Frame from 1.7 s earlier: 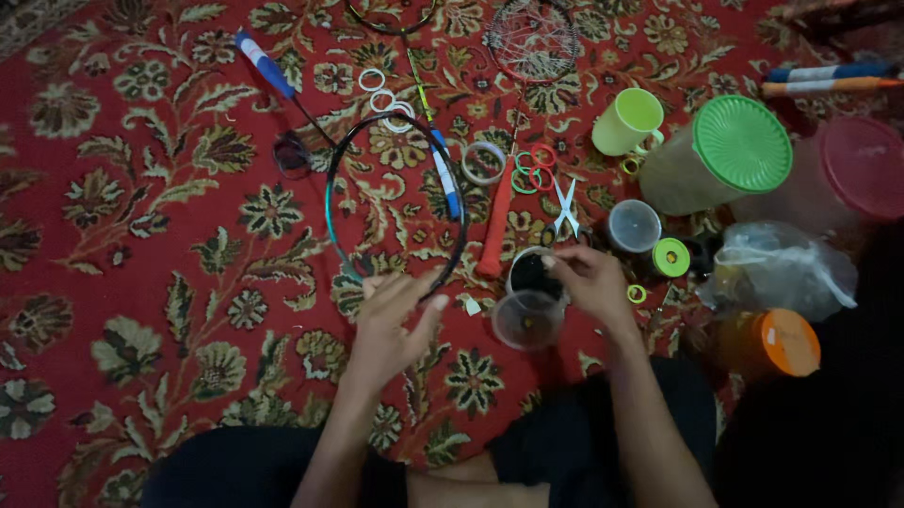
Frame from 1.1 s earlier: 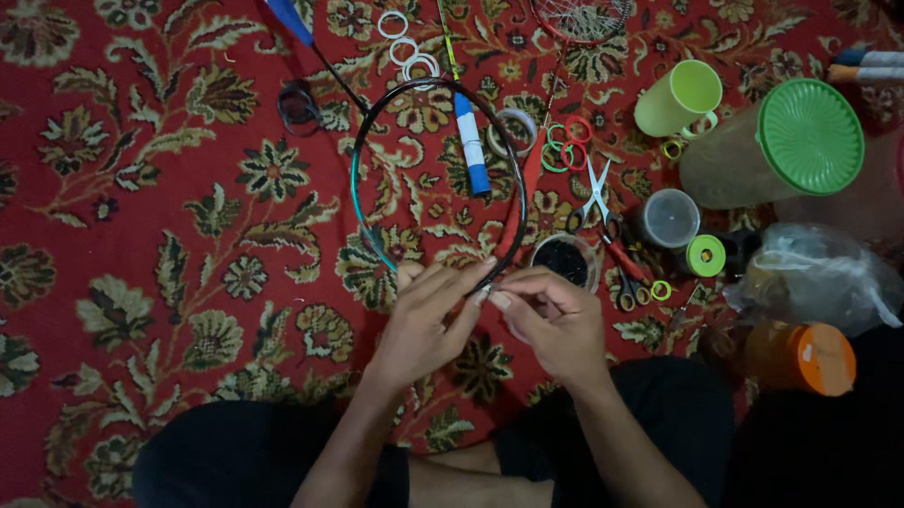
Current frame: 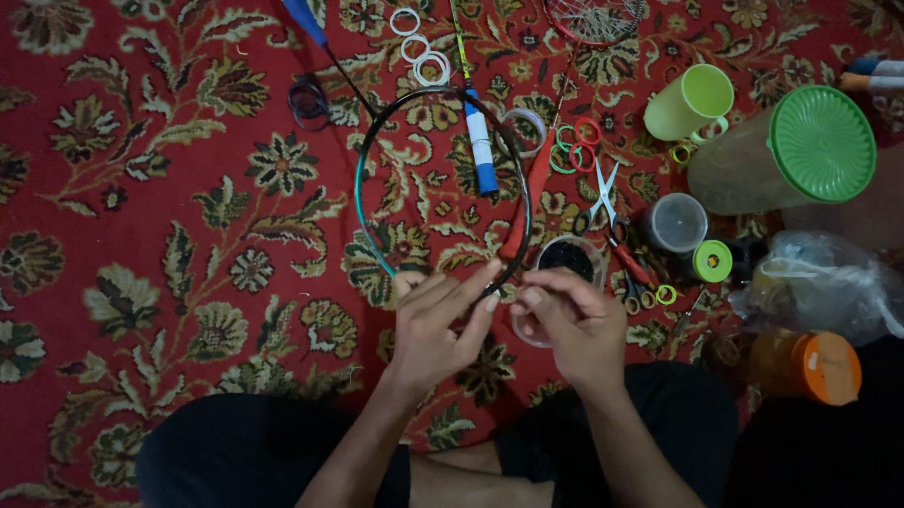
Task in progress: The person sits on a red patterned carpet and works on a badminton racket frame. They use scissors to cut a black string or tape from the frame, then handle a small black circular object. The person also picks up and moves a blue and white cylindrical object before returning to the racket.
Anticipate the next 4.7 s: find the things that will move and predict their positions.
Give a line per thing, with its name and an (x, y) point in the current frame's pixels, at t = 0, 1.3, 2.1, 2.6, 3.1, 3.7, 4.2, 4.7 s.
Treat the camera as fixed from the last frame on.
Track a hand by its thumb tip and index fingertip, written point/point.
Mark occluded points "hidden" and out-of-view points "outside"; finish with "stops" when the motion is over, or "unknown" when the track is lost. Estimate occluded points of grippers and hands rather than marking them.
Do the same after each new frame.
black and teal unstrung badminton racket with blue and white grip: (379, 121) (388, 131) (393, 128) (404, 130) (409, 139) (378, 122) (461, 86) (519, 161)
clear round plastic lid: (535, 322) (535, 322) (535, 322) (555, 303) (570, 289) (566, 261) (572, 261) (571, 277)
left hand: (493, 295)/(503, 264) (497, 307)/(517, 286) (500, 314)/(517, 281) (499, 312)/(516, 277) (496, 309)/(510, 278) (453, 299)/(451, 268) (263, 289)/(287, 287) (322, 247)/(346, 229)
right hand: (524, 292)/(522, 280) (519, 303)/(517, 296) (510, 312)/(512, 302) (513, 310)/(511, 307) (595, 286)/(592, 278) (532, 265)/(557, 231) (551, 259)/(572, 228) (659, 284)/(657, 275)

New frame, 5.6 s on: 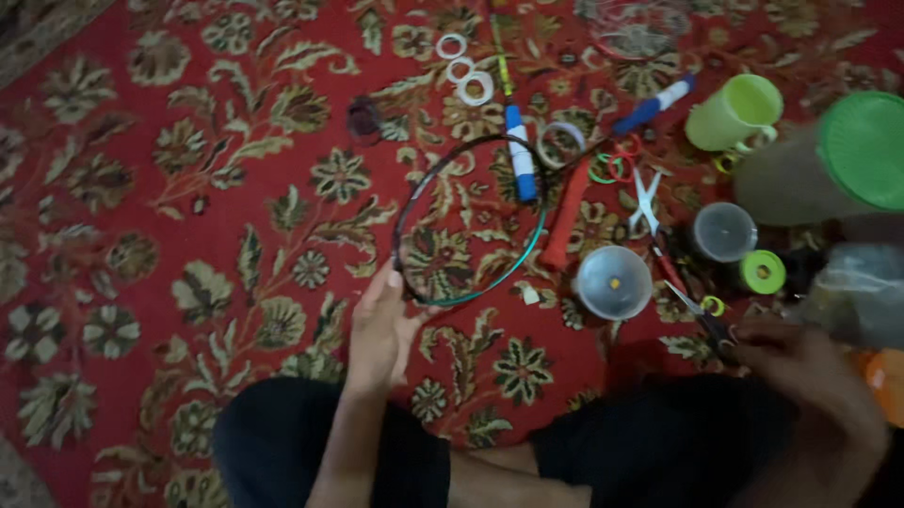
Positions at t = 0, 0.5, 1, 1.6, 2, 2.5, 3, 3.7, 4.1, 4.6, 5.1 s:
black and teal unstrung badminton racket with blue and white grip: (544, 175) (550, 187) (560, 189) (557, 187) (562, 190) (564, 198) (572, 179) (372, 109) (383, 135) stops
black-handled scissors: (709, 323) (472, 345) (464, 347) (482, 340) (473, 345) (470, 348) (713, 310) (680, 326) stops
thin metal awl with dark handle: (739, 330) (739, 330) (739, 330) (739, 330) (739, 330) (739, 330) hidden hidden hidden (528, 344) (507, 336)
left hand: (399, 273)/(403, 250) (414, 298)/(409, 267) (417, 308)/(425, 297) (415, 300)/(421, 285) (419, 308)/(421, 295) (411, 315)/(420, 302) (394, 274)/(411, 268) (481, 278)/(480, 260) (483, 296)/(483, 269) (487, 293)/(462, 288) (487, 294)/(461, 293)
right hand: (718, 349)/(730, 341) (468, 364)/(489, 378) (458, 367)/(481, 374) (474, 363)/(499, 374) (461, 362)/(489, 373) (470, 367)/(496, 377) (714, 331)/(710, 329) (720, 308)/(741, 322) (759, 351)/(766, 348) (549, 394)/(539, 352) (525, 383)/(512, 340)

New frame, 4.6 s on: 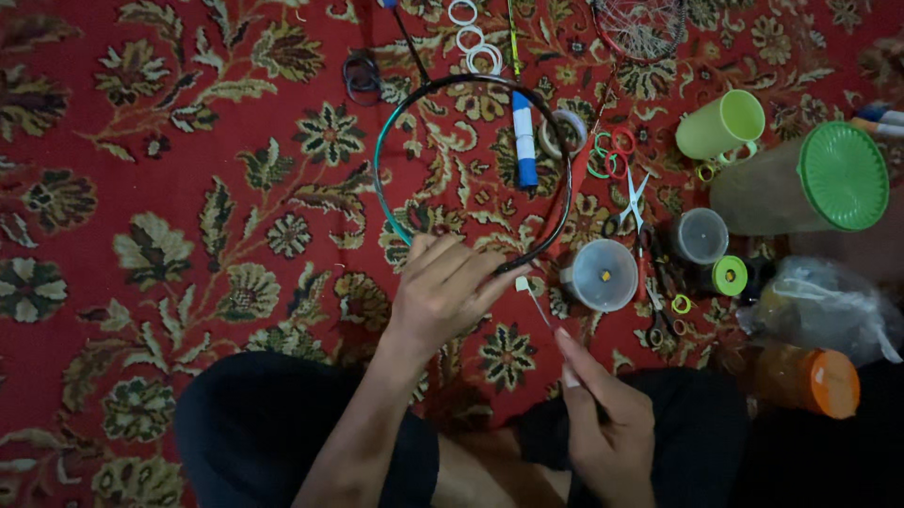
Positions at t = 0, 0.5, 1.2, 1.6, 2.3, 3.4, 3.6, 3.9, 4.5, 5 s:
thin metal awl with dark handle: (551, 327) (535, 318) (540, 320) (530, 317) (548, 323) (558, 343) (559, 347) (561, 347) (560, 317) (554, 313)
left hand: (522, 272)/(500, 264) (522, 273)/(495, 270) (537, 278)/(512, 271) (536, 273)/(498, 302) (520, 281)/(518, 270) (520, 277)/(507, 281) (522, 275)/(510, 279) (516, 271)/(500, 285) stops
right hand: (573, 379)/(562, 336) (552, 366)/(541, 322) (554, 366)/(546, 325) (546, 360)/(537, 321) (552, 338)/(549, 309) (547, 361)/(566, 369) (563, 351)/(551, 374) (565, 375)/(555, 401) (578, 362)/(566, 316) (565, 355)/(558, 313)

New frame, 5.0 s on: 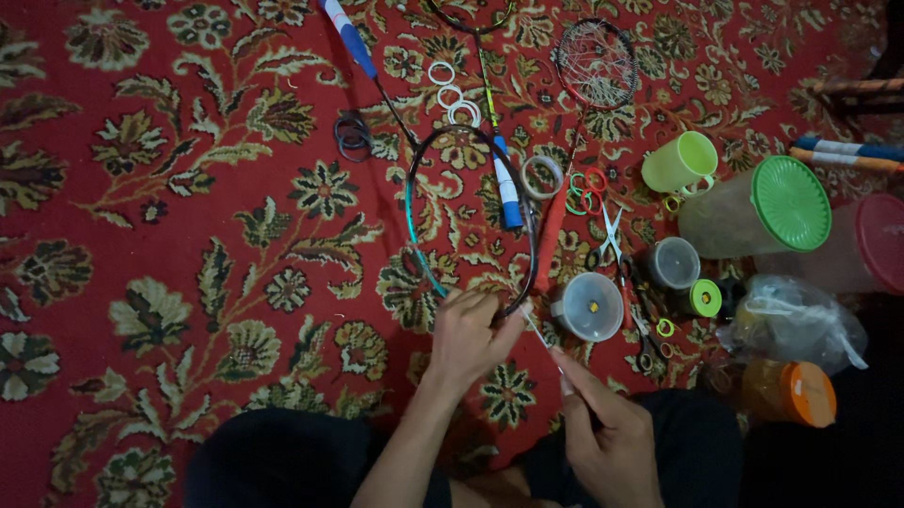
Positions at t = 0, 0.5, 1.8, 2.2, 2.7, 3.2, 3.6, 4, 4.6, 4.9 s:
black and teal unstrung badminton racket with blue and white grip: (420, 150) (414, 173) (432, 179) (419, 162) (574, 170) (563, 196) (547, 196) (548, 191) stops
black-handled scissors: (647, 344) (647, 344) (647, 344) (647, 344) (638, 338) (641, 349) (682, 327) (477, 335) (442, 319) (444, 319)
thin metal awl with dark handle: (549, 350) (525, 356) (552, 387) (622, 381) (616, 365) (611, 351) stops
left hand: (523, 309)/(492, 328) (515, 310)/(484, 343) (499, 333)/(485, 342) (472, 310)/(455, 329) (432, 316)/(425, 350) (400, 264)/(423, 318) (377, 248)/(381, 242) (381, 250)/(378, 241) (382, 261)/(369, 249) (392, 260)/(377, 253)
right hand: (564, 390)/(553, 350) (540, 385)/(526, 357) (557, 385)/(548, 410) (614, 389)/(608, 399) (644, 359)/(654, 354) (642, 363)/(659, 362) (665, 354)/(680, 351) (487, 358)/(500, 369) (443, 339)/(458, 359) (437, 338)/(467, 357)

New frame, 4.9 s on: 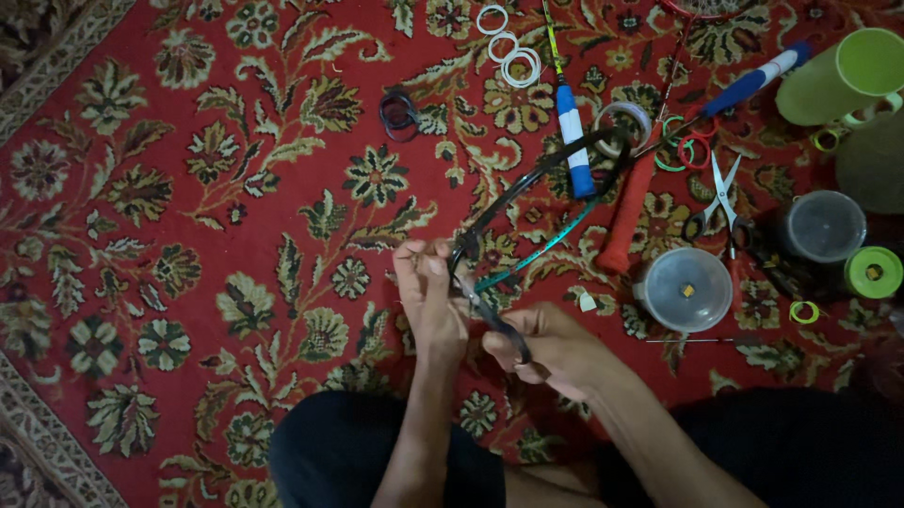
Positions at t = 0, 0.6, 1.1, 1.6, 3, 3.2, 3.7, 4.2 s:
black and teal unstrung badminton racket with blue and white grip: (624, 155) (593, 153) (570, 213) (591, 217) (434, 86) (449, 129) (440, 139) (414, 137)
black-handled scissors: (492, 317) (562, 343) (603, 356) (577, 364) (749, 330) hidden hidden hidden
thin metal awl with dark handle: (720, 341) (720, 341) (720, 341) (720, 341) (720, 341) (692, 346) (691, 356) (640, 419)
left hand: (432, 256)/(418, 248) (467, 296)/(434, 274) (480, 322)/(440, 300) (490, 328)/(445, 311) (544, 328)/(545, 302) (569, 311)/(572, 286) (563, 313)/(563, 293) (547, 311)/(531, 301)
right hand: (480, 342)/(515, 363) (582, 380)/(552, 381) (626, 403)/(574, 375) (582, 411)/(599, 419) (735, 359)/(729, 332) (710, 359)/(703, 331) (703, 351)/(691, 327) (686, 400)/(674, 367)

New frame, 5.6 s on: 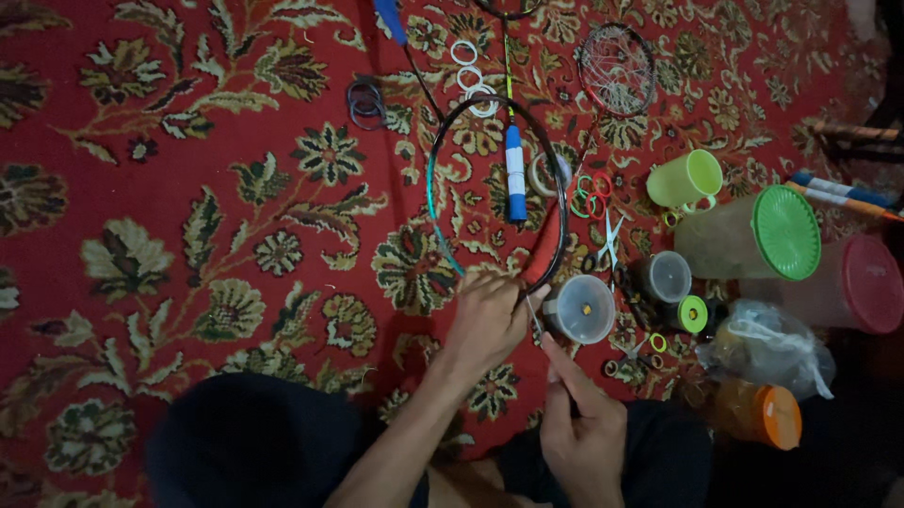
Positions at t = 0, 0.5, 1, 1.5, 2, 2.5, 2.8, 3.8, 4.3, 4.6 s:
black and teal unstrung badminton racket with blue and white grip: (444, 123) (460, 135) (459, 134) (456, 128) (443, 111) (433, 82) (430, 74) (474, 120) (515, 85) (574, 99)
thin metal awl with dark handle: (541, 333) (555, 346) (561, 357) (570, 378) (591, 359) (551, 343) (540, 346) hidden hidden (555, 300)
left hand: (541, 293)/(513, 311) (534, 303)/(523, 301) (532, 307)/(521, 307) (533, 305)/(516, 307) (539, 291)/(495, 312) (486, 267)/(463, 280) (454, 256)/(440, 216) (551, 301)/(559, 284) (539, 306)/(539, 300) (513, 288)/(457, 229)
right hand: (557, 380)/(550, 340) (568, 368)/(554, 357) (578, 379)/(568, 383) (570, 406)/(580, 404) (602, 395)/(604, 355) (567, 392)/(563, 358) (557, 395)/(553, 357) (590, 268)/(567, 257) (599, 257)/(596, 233) (607, 283)/(617, 261)

